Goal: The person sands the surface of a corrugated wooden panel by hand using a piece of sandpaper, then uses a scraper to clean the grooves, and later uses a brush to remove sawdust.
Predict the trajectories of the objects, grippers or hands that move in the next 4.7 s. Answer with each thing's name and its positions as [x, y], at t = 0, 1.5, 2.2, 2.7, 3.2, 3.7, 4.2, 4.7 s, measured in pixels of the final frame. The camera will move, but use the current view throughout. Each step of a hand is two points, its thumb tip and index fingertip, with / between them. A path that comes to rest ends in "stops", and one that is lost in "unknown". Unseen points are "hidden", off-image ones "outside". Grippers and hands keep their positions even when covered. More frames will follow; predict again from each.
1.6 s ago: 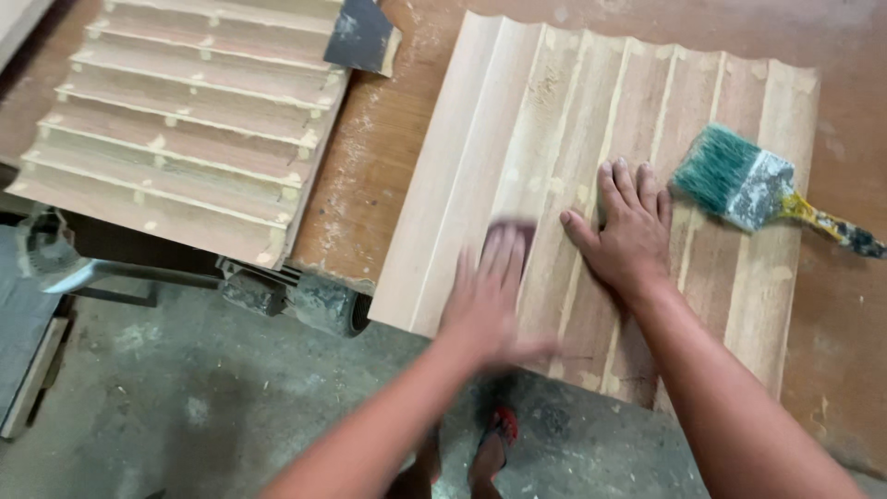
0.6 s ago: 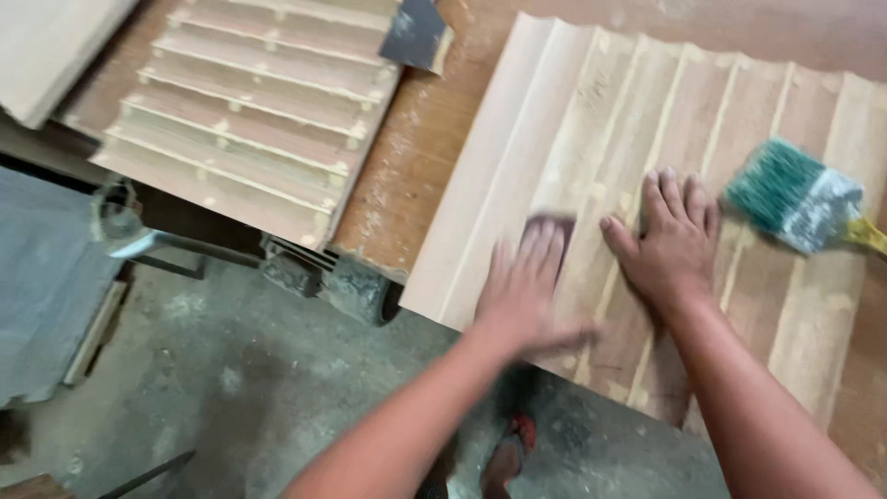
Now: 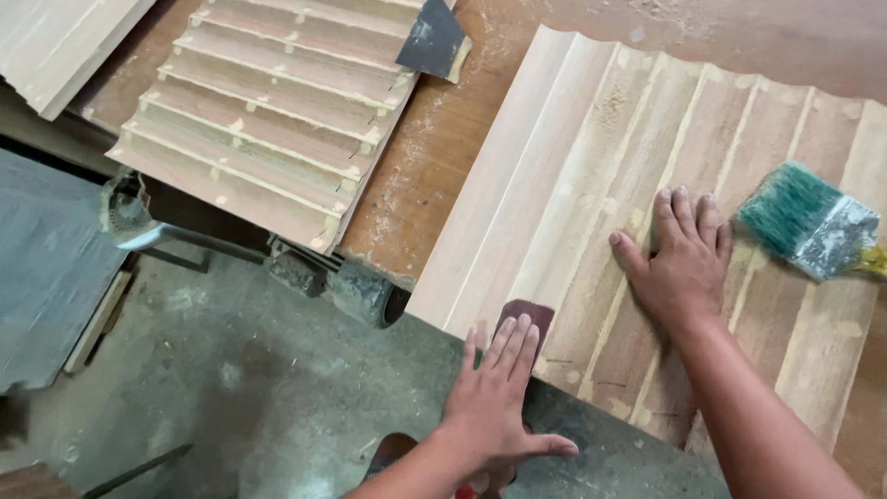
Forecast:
folded maroon sandpaper: [521, 331] [558, 249] [521, 332] [515, 339] [532, 305] [543, 278] [559, 250] [520, 353]
left hand: [578, 453]/[533, 328] [630, 348]/[579, 241] [580, 450]/[539, 329] [568, 461]/[532, 332] [599, 422]/[551, 298] [609, 386]/[566, 269] [632, 334]/[577, 235] [602, 461]/[539, 347]

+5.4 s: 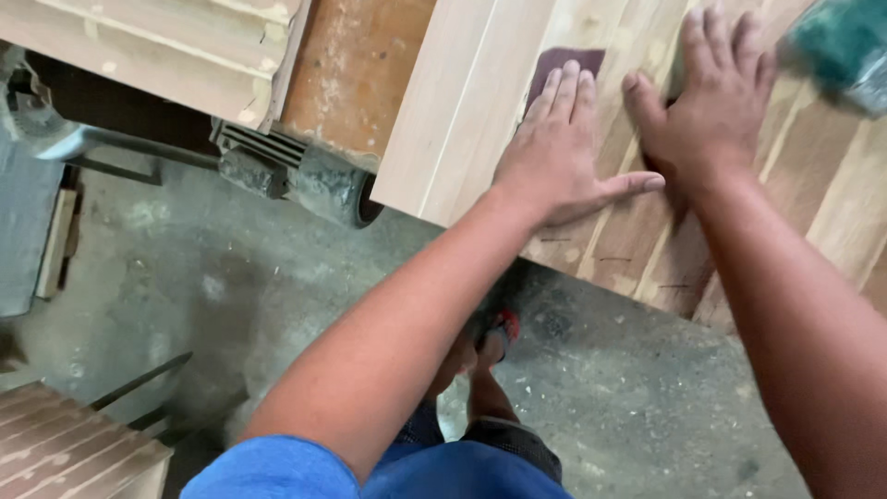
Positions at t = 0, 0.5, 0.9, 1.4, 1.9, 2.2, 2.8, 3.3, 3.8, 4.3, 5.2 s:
folded maroon sandpaper: [561, 90] [534, 157] [530, 156] [506, 204] [535, 152] [507, 221] [558, 94] [567, 80] [546, 127] [559, 89] [555, 91]
left hand: [663, 182]/[591, 72] [625, 256]/[559, 147] [620, 246]/[555, 138] [586, 313]/[529, 197] [623, 250]/[562, 136] [585, 337]/[529, 213] [643, 207]/[583, 95] [672, 170]/[595, 71] [641, 225]/[572, 115] [651, 177]/[586, 66] [635, 194]/[583, 81]
right hand: [633, 75]/[693, 8] [631, 70]/[686, 15] [628, 74]/[673, 24] [628, 73]/[683, 23] [628, 76]/[695, 8] [632, 70]/[702, 4] [622, 86]/[693, 16] [621, 90]/[689, 17] [620, 87]/[689, 13] [631, 76]/[695, 8] [619, 89]/[686, 13]

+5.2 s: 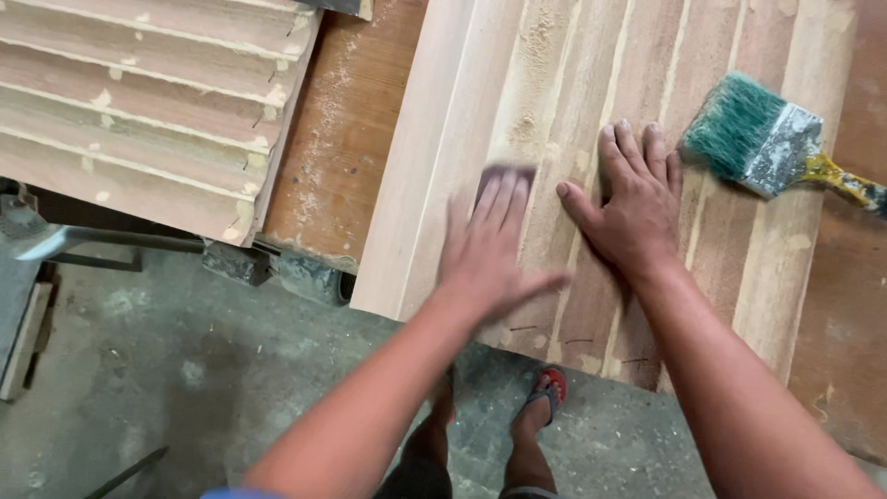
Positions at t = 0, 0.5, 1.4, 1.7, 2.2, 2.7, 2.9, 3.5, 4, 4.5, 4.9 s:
folded maroon sandpaper: [503, 198] [505, 200] [506, 192] [472, 302] [475, 289] [481, 266] [513, 145] [484, 258] [470, 297] [474, 314] [413, 430]
left hand: [581, 285]/[526, 186] [589, 286]/[527, 191] [594, 251]/[524, 169] [552, 394]/[488, 293] [562, 375]/[491, 273] [565, 355]/[506, 252] [600, 217]/[531, 142] [567, 349]/[501, 244] [556, 396]/[487, 288] [496, 399]/[493, 312] [400, 473]/[411, 413]
right hand: [558, 191]/[604, 129] [560, 191]/[608, 130] [562, 187]/[605, 125] [562, 186]/[605, 126] [565, 184]/[609, 125] [560, 184]/[607, 128] [560, 186]/[607, 132] [566, 183]/[607, 125] [565, 180]/[612, 123] [570, 181]/[607, 124] [812, 210]/[867, 129]

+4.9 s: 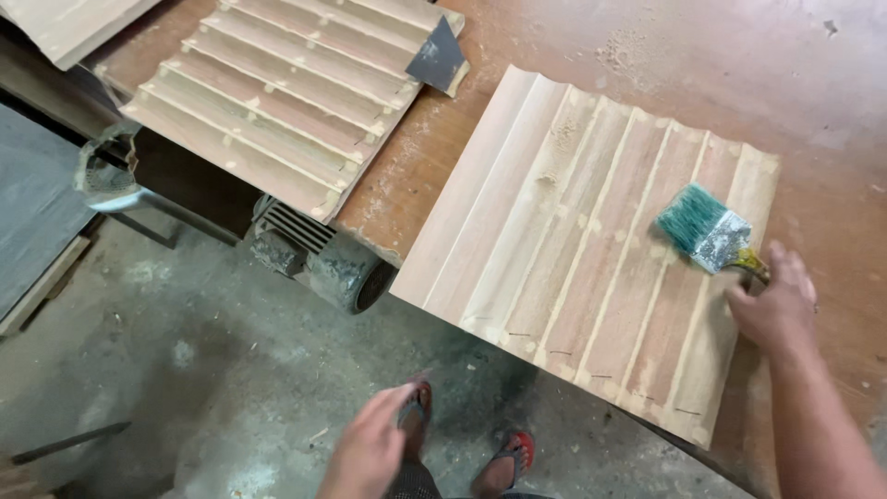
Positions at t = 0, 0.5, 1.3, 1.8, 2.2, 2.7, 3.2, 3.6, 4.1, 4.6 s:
folded maroon sandpaper: [410, 398] [342, 419] [330, 329] [382, 394] [351, 445] [353, 419] [352, 337] [409, 380] [474, 471] outside
green-bristled paintbrush with yellow handle: [721, 241] [684, 293] [641, 157] [477, 305] [472, 365] [474, 321] [697, 208] [692, 239] stops
left hand: [392, 429]/[411, 384] [330, 423]/[336, 412] [319, 328]/[327, 324] [374, 406]/[378, 399] [333, 461]/[327, 458] [341, 431]/[341, 426] [330, 332]/[334, 326] [421, 350]/[414, 356] [485, 399]/[501, 357] [457, 370]/[501, 293]
right hand: [737, 288]/[775, 240] [742, 312]/[728, 299] [634, 165]/[646, 135] [482, 315]/[454, 291] [480, 372]/[432, 335] [477, 343]/[446, 321] [715, 197]/[708, 214] [426, 392]/[433, 392] [457, 494]/[457, 462] outside

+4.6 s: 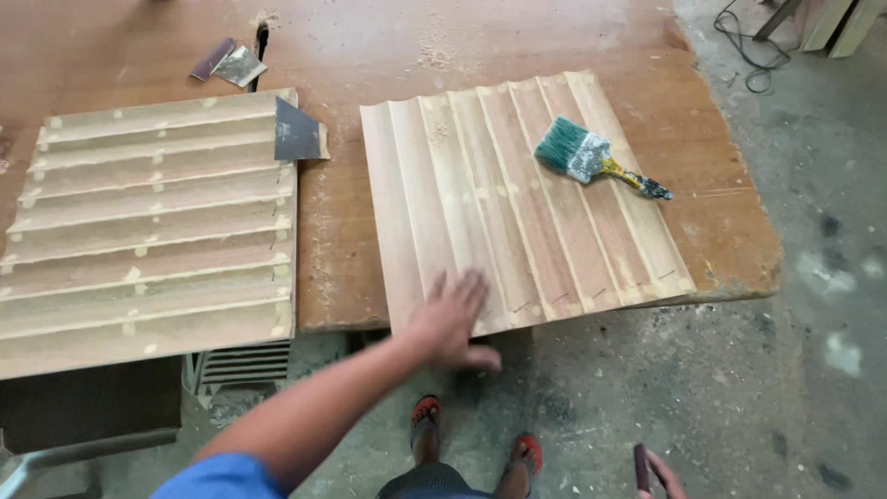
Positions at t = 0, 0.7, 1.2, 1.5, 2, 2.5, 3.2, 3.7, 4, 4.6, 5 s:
folded maroon sandpaper: [642, 470] [488, 336] [493, 345] [495, 344] [490, 326] [490, 329] [487, 328] [493, 342] [493, 339] [496, 354] [493, 345]
left hand: [506, 373]/[489, 288] [458, 204]/[427, 174] stops
right hand: [611, 476]/[613, 442] [469, 356]/[484, 316] [477, 375]/[482, 330] [481, 377]/[482, 330] [476, 362]/[478, 311] [477, 357]/[480, 310] [473, 363]/[475, 313] [485, 388]/[483, 329] [484, 382]/[482, 325] [486, 392]/[483, 335] [486, 393]/[481, 335]

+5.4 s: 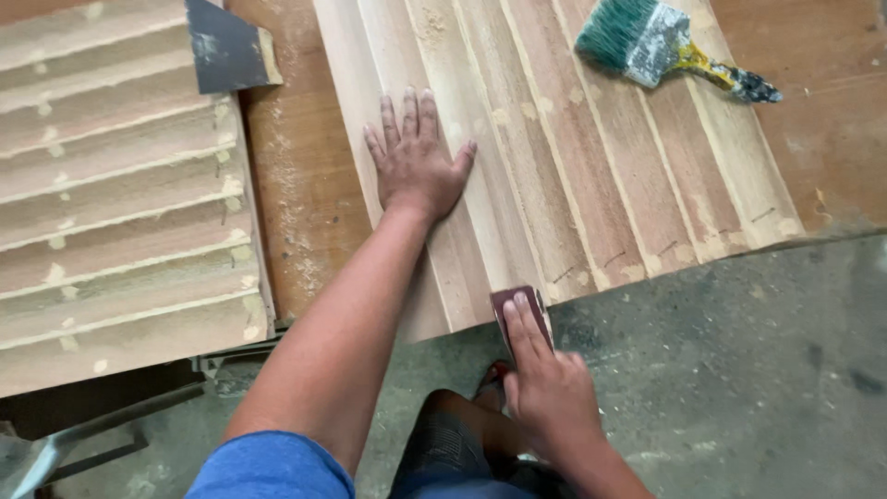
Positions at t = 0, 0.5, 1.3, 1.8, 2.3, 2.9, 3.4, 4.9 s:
folded maroon sandpaper: [523, 323] [514, 305] [528, 319] [525, 306] [521, 305] [519, 279] [514, 271] [515, 280]
right hand: [511, 375]/[509, 304] [507, 360]/[503, 290] [520, 373]/[513, 303] [519, 363]/[511, 293] [520, 367]/[503, 293] [521, 335]/[503, 267] [453, 339]/[486, 256] [525, 313]/[502, 269]

